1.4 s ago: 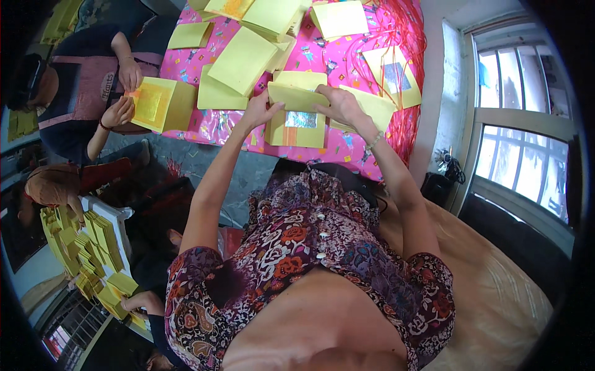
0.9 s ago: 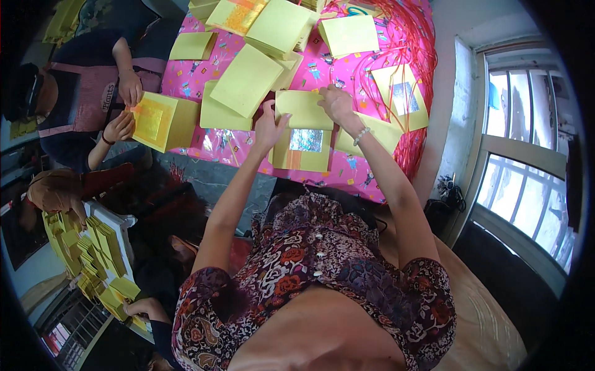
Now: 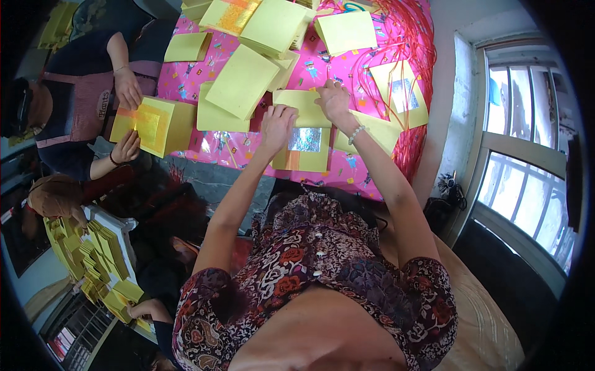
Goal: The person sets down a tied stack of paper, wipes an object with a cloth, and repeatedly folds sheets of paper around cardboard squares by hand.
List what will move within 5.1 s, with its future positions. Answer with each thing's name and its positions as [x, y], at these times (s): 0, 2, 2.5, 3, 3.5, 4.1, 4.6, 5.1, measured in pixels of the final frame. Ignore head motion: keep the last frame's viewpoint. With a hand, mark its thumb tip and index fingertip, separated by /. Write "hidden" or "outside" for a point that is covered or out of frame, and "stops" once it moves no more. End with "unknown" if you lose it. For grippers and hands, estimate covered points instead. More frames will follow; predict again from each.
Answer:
left hand: [296, 120]/[295, 111] [297, 123]/[298, 110] [297, 123]/[298, 108] [296, 122]/[297, 106] [297, 126]/[299, 106] [302, 128]/[302, 107] [300, 123]/[299, 103] [285, 128]/[275, 125]
right hand: [317, 102]/[320, 92] [305, 124]/[306, 113] [305, 126]/[308, 114] [303, 126]/[306, 114] [304, 129]/[309, 124] [320, 129]/[318, 123] [315, 131]/[317, 116] [315, 125]/[311, 119]

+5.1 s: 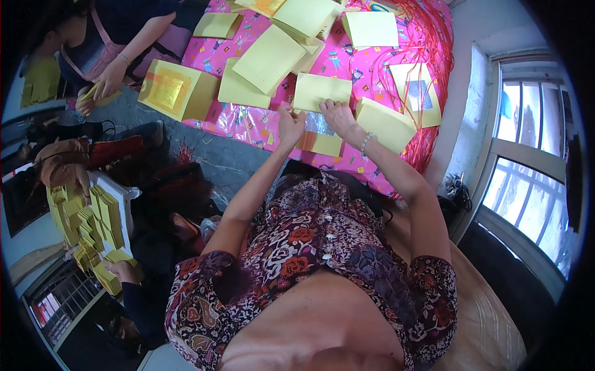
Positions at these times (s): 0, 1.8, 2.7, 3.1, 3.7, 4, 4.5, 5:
folded sheaf of yellow joss paper: [322, 93] [340, 115] [349, 120] [350, 116] [355, 108] [356, 108] [386, 110] [374, 120]
left hand: [302, 113]/[292, 109] [329, 107]/[319, 77] [335, 110]/[338, 94] [339, 101]/[343, 90] [346, 89]/[349, 83] [345, 89]/[347, 83] [366, 102]/[368, 90] [369, 106]/[371, 97]
right hand: [331, 114]/[329, 108] [358, 116]/[367, 107] [358, 119]/[363, 105] [364, 113]/[362, 108] [379, 107]/[369, 110] [371, 114]/[363, 117] [397, 126]/[391, 121] [384, 132]/[387, 135]

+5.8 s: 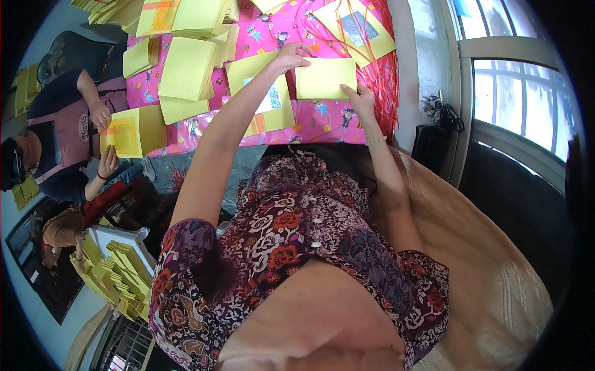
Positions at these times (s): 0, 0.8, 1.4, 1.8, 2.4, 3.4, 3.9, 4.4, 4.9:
sheaf of yellow joss paper with silver foil: [261, 95] [261, 95] [261, 95] [267, 90] [273, 88] stops
left hand: [312, 66]/[312, 55] [327, 90]/[325, 67] [328, 82]/[327, 63] [275, 116]/[273, 101] [275, 121]/[275, 115] [276, 115]/[275, 113] [276, 114]/[275, 113] [277, 116]/[275, 113] [275, 122]/[277, 114]
right hand: [342, 86]/[347, 89] [340, 87]/[354, 72] [347, 83]/[355, 68] [325, 93]/[327, 81] [295, 118]/[297, 110] [292, 112]/[298, 108] [293, 114]/[298, 108] [297, 121]/[295, 107] [292, 114]/[297, 106]

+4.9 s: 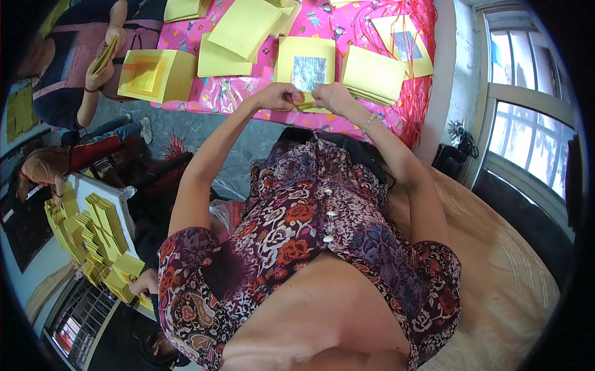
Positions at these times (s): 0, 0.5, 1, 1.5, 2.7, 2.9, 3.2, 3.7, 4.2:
sheaf of yellow joss paper with silver foil: [306, 73] [305, 74] [305, 73] [304, 72] [303, 56] [303, 60] stops
left hand: [295, 109]/[298, 102] [294, 113]/[300, 100] [293, 110]/[298, 101] [295, 109]/[297, 100] [290, 62]/[273, 53] [291, 63]/[272, 55] [289, 63]/[270, 54] [289, 64]/[268, 54] [303, 74]/[301, 64]
right hand: [313, 106]/[320, 100] [314, 106]/[320, 99] [314, 107]/[320, 99] [316, 108]/[316, 100] [317, 46]/[318, 37] [317, 48]/[318, 40] stops

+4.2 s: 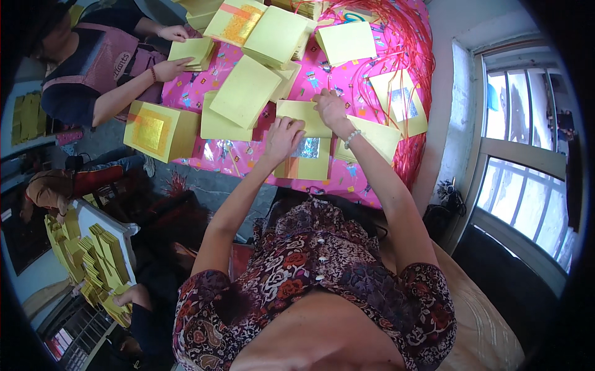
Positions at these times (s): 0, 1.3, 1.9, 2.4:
left hand: [302, 131]/[300, 123] [299, 143]/[305, 124] [306, 147]/[305, 125] [304, 156]/[298, 132]
right hand: [316, 108]/[316, 101] [313, 136]/[314, 129] [312, 139]/[312, 131] [313, 140]/[313, 134]

